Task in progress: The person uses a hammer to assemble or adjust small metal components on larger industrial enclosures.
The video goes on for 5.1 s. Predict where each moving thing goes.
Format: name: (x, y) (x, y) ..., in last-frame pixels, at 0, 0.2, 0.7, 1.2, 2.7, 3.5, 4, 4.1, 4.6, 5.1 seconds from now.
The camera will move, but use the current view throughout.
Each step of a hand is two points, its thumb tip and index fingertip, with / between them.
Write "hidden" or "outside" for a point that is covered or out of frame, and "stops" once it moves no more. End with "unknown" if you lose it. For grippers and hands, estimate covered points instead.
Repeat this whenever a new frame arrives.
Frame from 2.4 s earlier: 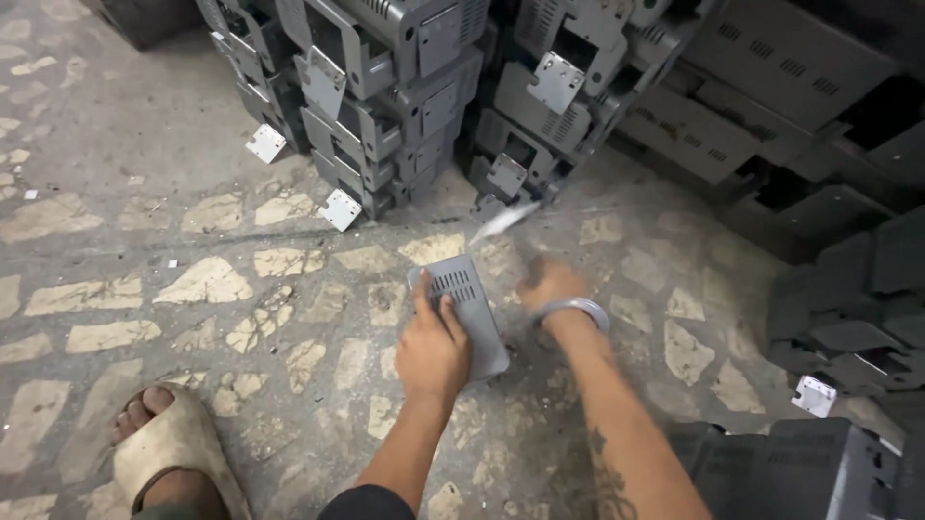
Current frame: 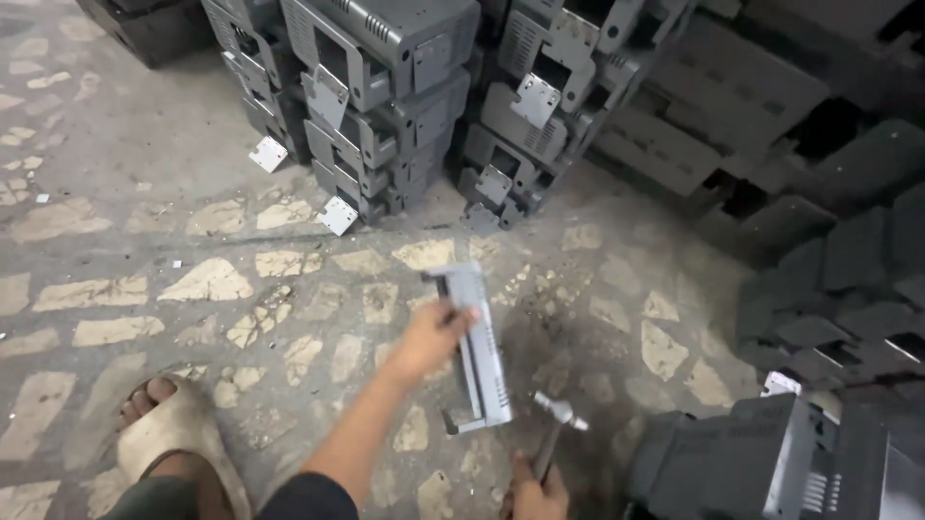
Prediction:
hammer with dark handle: hidden (541, 416) (513, 391) (512, 334) (506, 429) (526, 400) (552, 402) (533, 404) (521, 455) (511, 439)
gray vented metal enclosure: (471, 347) (453, 381) (449, 372) (436, 349) (439, 334) stops
left hand: (476, 320)/(466, 325) (445, 306)/(448, 314) (431, 352)/(440, 332) (439, 328)/(438, 307) (438, 313)/(402, 331) (436, 309)/(404, 332) stops

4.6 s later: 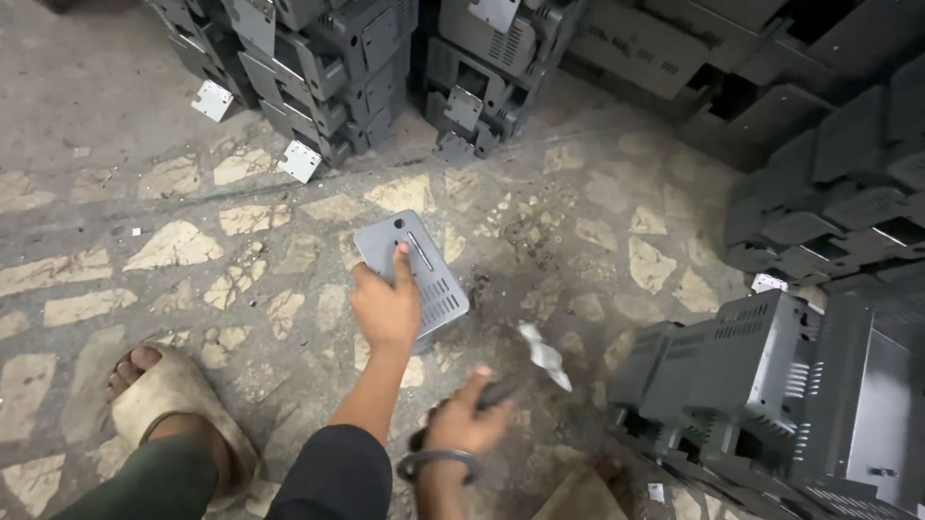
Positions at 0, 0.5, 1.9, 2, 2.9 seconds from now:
hammer with dark handle: (512, 381) (501, 367) (463, 167) (479, 124) (420, 161)
left hand: (403, 247)/(374, 274) (400, 244)/(374, 271) (390, 235)/(371, 266) stops
right hand: (482, 365)/(474, 384) (467, 361)/(467, 380) (479, 185)/(481, 161) (480, 171)/(489, 150) (451, 164)/(448, 135)

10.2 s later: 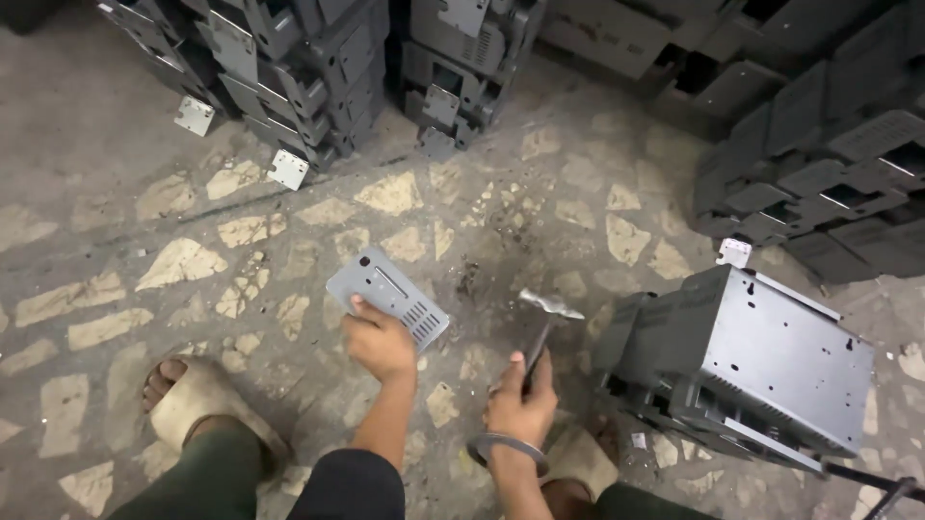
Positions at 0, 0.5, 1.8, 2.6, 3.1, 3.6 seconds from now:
hammer with dark handle: (541, 338) (517, 326) (476, 365) (476, 197) (393, 231) (382, 189)
right hand: (515, 356)/(523, 341) (502, 348)/(525, 327) (455, 388)/(471, 368) (472, 229)/(487, 205) (414, 241)/(396, 230) (398, 209)/(388, 190)

